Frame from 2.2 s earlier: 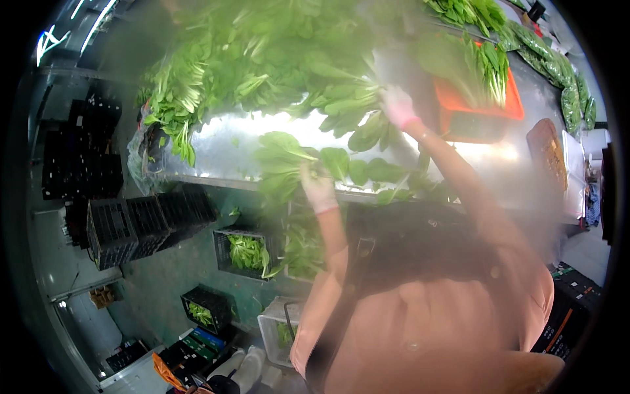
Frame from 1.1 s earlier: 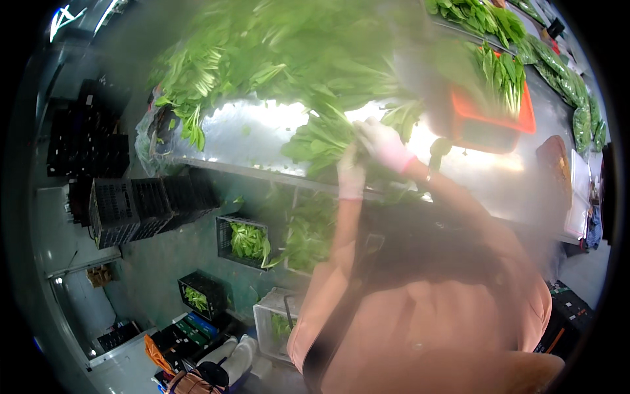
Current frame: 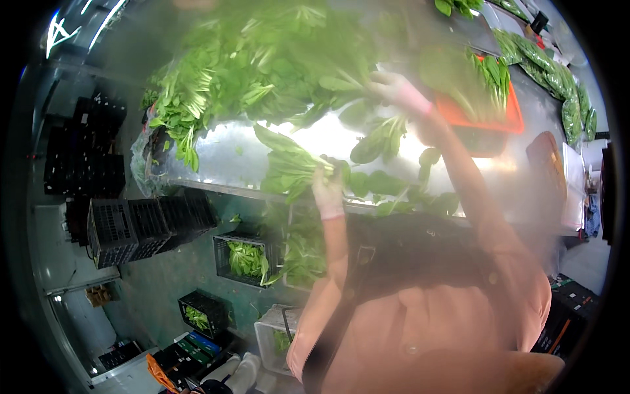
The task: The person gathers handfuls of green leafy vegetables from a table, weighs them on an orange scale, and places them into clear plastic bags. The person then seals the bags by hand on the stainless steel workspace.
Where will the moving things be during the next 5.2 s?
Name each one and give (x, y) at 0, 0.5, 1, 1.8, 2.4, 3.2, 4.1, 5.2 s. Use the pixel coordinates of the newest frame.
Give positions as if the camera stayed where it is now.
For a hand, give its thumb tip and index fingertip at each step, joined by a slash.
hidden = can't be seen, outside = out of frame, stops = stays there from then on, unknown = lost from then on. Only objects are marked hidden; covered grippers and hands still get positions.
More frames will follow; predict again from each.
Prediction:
large bunch of leafy greens: (292, 165) (296, 158) (287, 167) (383, 145) (497, 77) (466, 73) (473, 76) (476, 84)
handful of loose green leaves: (386, 187) (386, 187) (386, 187) (386, 187) (386, 187) (386, 187) (386, 187) (302, 169)
left hand: (321, 166)/(322, 157) (325, 163)/(325, 154) (324, 168)/(328, 158) (401, 161)/(394, 149) (478, 110)/(476, 100) (469, 100)/(469, 100) (455, 96)/(455, 98) (364, 178)/(359, 173)
right hand: (368, 87)/(372, 93) (333, 154)/(328, 144) (338, 171)/(327, 160) (408, 151)/(408, 148) (494, 106)/(499, 91) (475, 92)/(481, 88) (466, 97)/(471, 93) (381, 178)/(373, 167)

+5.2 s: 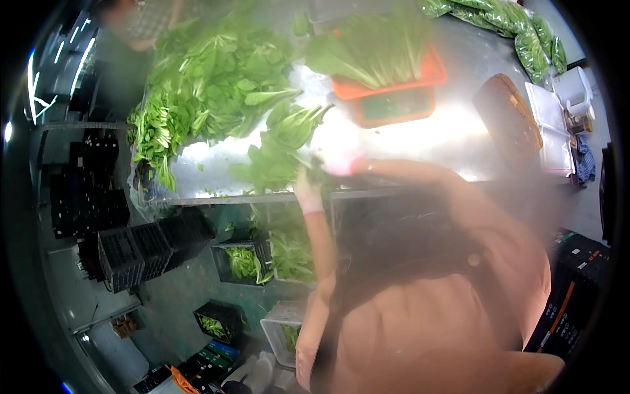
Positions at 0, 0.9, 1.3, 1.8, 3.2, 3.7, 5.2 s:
handful of loose green leaves: (271, 167) (221, 249) (208, 236) (252, 163) (250, 151) (249, 168) (227, 241)
small leafy green plant: (295, 123) (295, 123) (294, 115) (312, 125) (309, 124) (301, 116) hidden
left hand: (303, 166)/(304, 162) (246, 240)/(242, 238) (232, 217)/(235, 214) (285, 158)/(292, 157) (291, 151)/(291, 146) (278, 168)/(276, 160) (247, 237)/(247, 227)
right hand: (323, 163)/(316, 155) (265, 187)/(261, 175) (285, 139)/(282, 135) (319, 103)/(318, 105) (311, 155)/(310, 161) (335, 118)/(336, 114) (332, 196)/(329, 189)

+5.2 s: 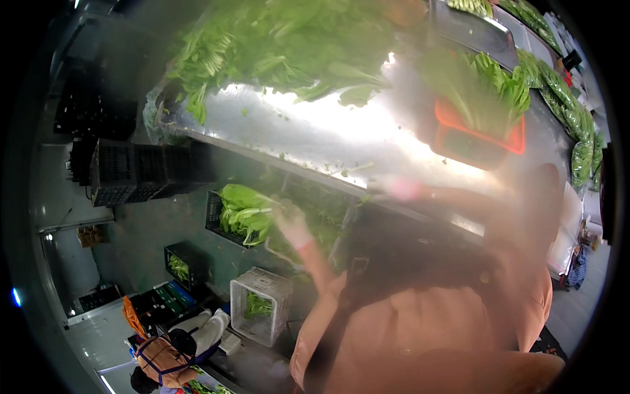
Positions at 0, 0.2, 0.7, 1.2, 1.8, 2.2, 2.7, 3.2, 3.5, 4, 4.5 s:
handful of loose green leaves: (248, 205) (247, 201) (246, 227) (248, 227) (247, 261) (262, 283) (259, 237) (259, 237) (252, 242) (255, 245) (257, 237)
left hand: (269, 207)/(271, 197) (270, 201)/(273, 191) (268, 225)/(268, 218) (269, 229)/(271, 219) (269, 256)/(268, 249) (281, 273)/(281, 264) (278, 238)/(280, 231) (279, 236)/(281, 227) (271, 239)/(272, 231) (275, 241)/(276, 231) (277, 234)/(278, 225)
right hand: (371, 199)/(369, 190) (330, 194)/(331, 188) (346, 114)/(352, 99) (350, 182)/(343, 168) (270, 134)/(271, 117) (250, 141)/(244, 133) (343, 182)/(323, 163) (324, 175)/(316, 167) (298, 196)/(295, 189) (334, 167)/(318, 167) (341, 168)/(326, 157)

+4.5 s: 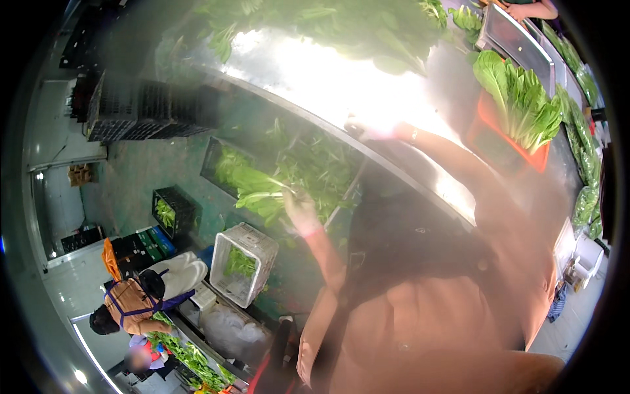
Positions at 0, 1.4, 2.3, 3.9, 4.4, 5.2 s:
handful of loose green leaves: (261, 191) (366, 86) (380, 92) (368, 102) (368, 102) (381, 104)
left hand: (282, 192)/(284, 183) (362, 107)/(361, 108) (380, 111)/(388, 113) (438, 99)/(434, 88) (486, 96)/(477, 98) (408, 101)/(402, 107)
right hand: (363, 137)/(349, 122) (404, 160)/(404, 160) (396, 118)/(394, 118) (442, 103)/(444, 92) (512, 109)/(512, 106) (527, 169)/(529, 166)

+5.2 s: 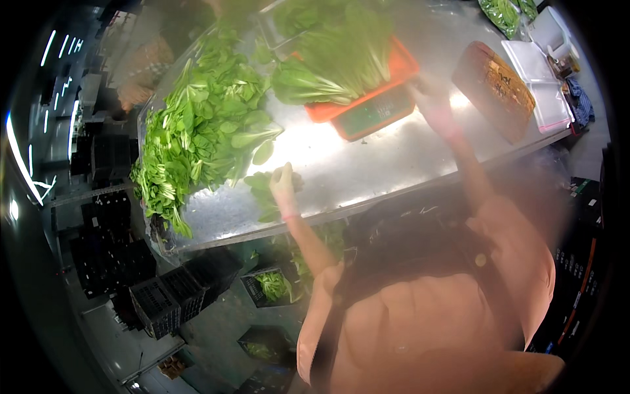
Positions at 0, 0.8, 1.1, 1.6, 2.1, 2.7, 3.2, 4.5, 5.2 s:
large bunch of leafy greens: (340, 64) (336, 61) (336, 60) (336, 60) (338, 61) (333, 55) (335, 56) (418, 23) (441, 78)
left hand: (288, 163)/(292, 169) (320, 116)/(315, 112) (289, 176)/(286, 176) (289, 160)/(286, 160) (323, 81)/(316, 78) (339, 63)/(299, 80) (333, 64)/(331, 60) (425, 78)/(423, 62) (453, 102)/(443, 92)
right hand: (407, 86)/(406, 81) (336, 113)/(332, 100) (395, 115)/(392, 99) (473, 104)/(476, 94) (376, 50)/(374, 51) (360, 44)/(353, 49) (339, 55)/(339, 57) (422, 67)/(422, 38) (458, 95)/(451, 76)

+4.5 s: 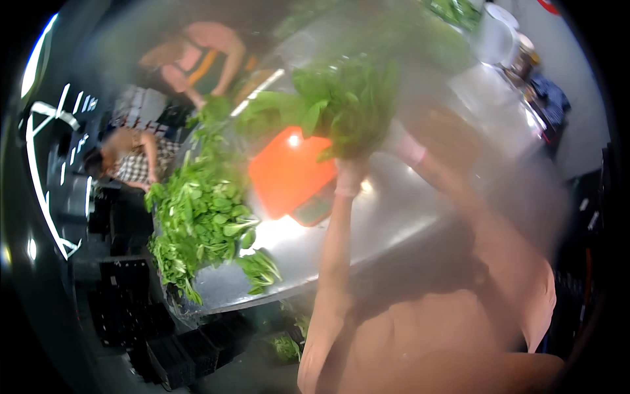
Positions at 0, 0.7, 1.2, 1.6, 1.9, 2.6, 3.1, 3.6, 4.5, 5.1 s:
large bunch of leafy greens: (346, 106) (385, 148) (395, 150) (394, 144) (396, 144) (402, 142) (392, 143) (392, 150) (386, 150) (404, 150)
brown wrapping sheet: (441, 138) (441, 138) (441, 138) (441, 138) (441, 138) (412, 141) (416, 130) (407, 138) (411, 138) (423, 138)
left hand: (366, 156)/(361, 142) (403, 166)/(395, 158) (409, 165)/(400, 158) (401, 161)/(392, 152) (412, 161)/(395, 146) (421, 166)/(377, 142) (404, 161)/(391, 147) (403, 163)/(380, 147) (374, 147)/(366, 149) (406, 165)/(390, 150)
right hand: (356, 150)/(351, 122) (402, 160)/(398, 140) (404, 156)/(401, 150) (399, 154)/(395, 159) (399, 150)/(395, 162) (438, 170)/(431, 162) (416, 154)/(409, 152) (408, 158)/(392, 143) (401, 155)/(391, 146) (410, 164)/(402, 148)

